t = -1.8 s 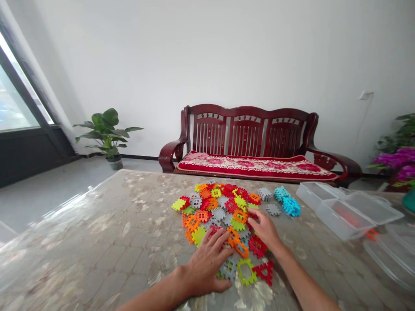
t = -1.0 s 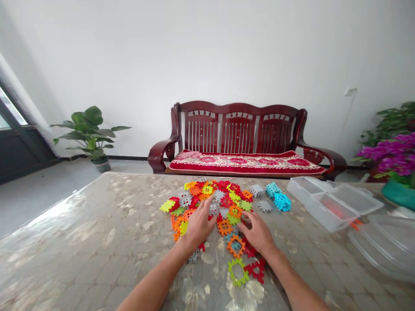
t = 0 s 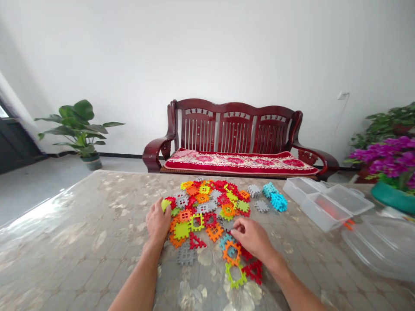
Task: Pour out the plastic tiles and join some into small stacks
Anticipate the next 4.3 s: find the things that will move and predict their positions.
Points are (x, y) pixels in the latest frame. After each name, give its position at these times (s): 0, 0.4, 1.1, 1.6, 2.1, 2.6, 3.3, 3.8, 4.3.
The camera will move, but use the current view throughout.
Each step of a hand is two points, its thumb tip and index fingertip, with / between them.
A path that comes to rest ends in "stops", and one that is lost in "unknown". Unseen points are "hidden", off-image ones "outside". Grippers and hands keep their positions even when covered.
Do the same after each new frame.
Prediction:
blue square tile: (226, 241) (221, 243) (231, 239) (233, 237) (232, 242) (268, 188) stops
orange and red frame tiles: (237, 253) (226, 245) (239, 231) (244, 235) (247, 239) (251, 243) (251, 243) (250, 241) (250, 232)
right hand: (235, 231)/(235, 231) (226, 249)/(225, 234) (244, 237)/(236, 223) (242, 244)/(235, 232) (245, 247)/(235, 234) (270, 191)/(272, 183) (270, 194)/(267, 187) (255, 259)/(248, 232) (252, 247)/(252, 233)

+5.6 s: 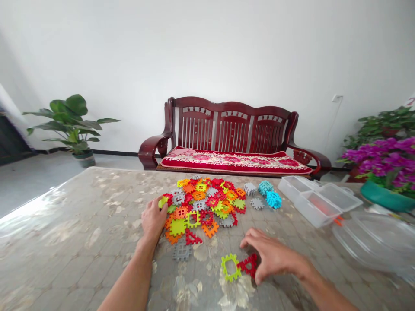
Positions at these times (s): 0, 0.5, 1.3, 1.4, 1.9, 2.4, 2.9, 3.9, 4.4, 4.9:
lime green frame tile: (231, 267) (230, 267) (223, 197) (220, 191) hidden hidden hidden hidden hidden hidden
red triangle tile: (249, 265) (242, 267) (221, 203) (218, 198) hidden hidden hidden hidden hidden hidden
blue square tile: hidden hidden hidden hidden (178, 212) hidden hidden (196, 197) (197, 198) (226, 185)
right hand: (259, 286)/(243, 253) (247, 277)/(231, 254) (221, 209)/(218, 202) (215, 199)/(213, 193) (186, 220)/(184, 217) (181, 210)/(181, 209) (180, 208)/(177, 209) (207, 190)/(199, 192) (201, 202)/(194, 192) (227, 189)/(227, 178)

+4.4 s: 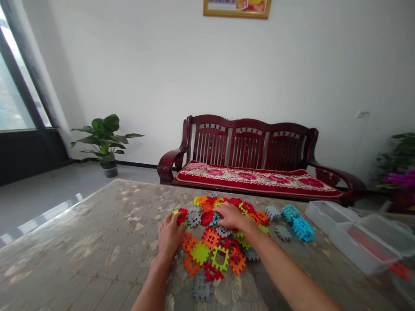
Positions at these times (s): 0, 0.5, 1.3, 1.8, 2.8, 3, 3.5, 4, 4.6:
blue square tile: (216, 219) (247, 206) (292, 210) stops
left hand: (180, 222)/(181, 214) (180, 221)/(180, 213) (181, 222)/(180, 214) (184, 226)/(182, 215) (183, 216)/(186, 213) (185, 218)/(185, 214) (186, 219)/(183, 212) (185, 218)/(184, 212) (189, 221)/(188, 211)
right hand: (220, 224)/(213, 212) (249, 211)/(248, 199) (292, 209)/(294, 202) (227, 245)/(220, 223) (262, 227)/(261, 216) (255, 233)/(252, 225) (255, 222)/(251, 215) (224, 197)/(223, 191) (200, 210)/(202, 208)

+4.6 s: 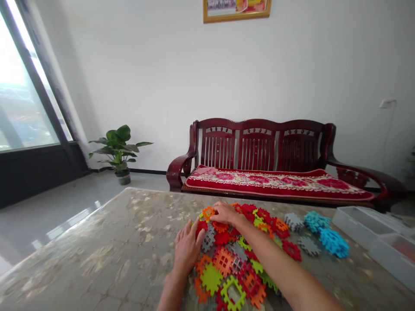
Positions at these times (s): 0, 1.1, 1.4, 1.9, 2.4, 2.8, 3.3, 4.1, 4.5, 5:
pile of colorful plastic tiles: (236, 250) (236, 254) (237, 256) (237, 257) (240, 258) (237, 258) stops
gray window tile: hidden (237, 224) (237, 224) (237, 224) (237, 224) (237, 224) (238, 225) (269, 220) (299, 224) (304, 234)
left hand: (200, 231)/(198, 220) (203, 228)/(204, 220) (206, 228)/(207, 219) (209, 229)/(210, 220) stops
right hand: (211, 219)/(213, 216) (270, 247)/(263, 239) (278, 242)/(271, 235) (273, 241)/(265, 235) (272, 240)/(264, 237) (274, 246)/(266, 238) (237, 231)/(240, 220) (272, 227)/(274, 214) (301, 228)/(309, 218) (309, 240)/(315, 231)

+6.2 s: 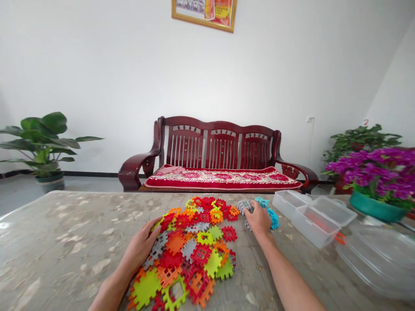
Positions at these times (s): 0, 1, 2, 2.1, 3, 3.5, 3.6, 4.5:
gray lattice tile: (198, 227) (198, 227) (198, 227) (198, 227) (204, 215) (215, 218) (216, 220) (244, 205)
right hand: (246, 208)/(252, 202) (254, 224)/(259, 215) (236, 225)/(233, 217) (218, 227)/(214, 226) (209, 211)/(206, 211) (220, 222)/(216, 206) (220, 225)/(214, 209) (245, 207)/(249, 199)

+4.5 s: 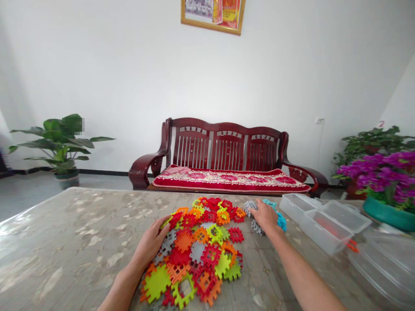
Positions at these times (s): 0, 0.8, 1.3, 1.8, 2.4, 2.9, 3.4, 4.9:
right hand: (252, 209)/(256, 201) (210, 209)/(205, 209) (208, 212)/(205, 213) (211, 217)/(206, 213) (208, 216)/(205, 214) (235, 223)/(227, 216) (215, 213)/(223, 208) (209, 234)/(210, 225)

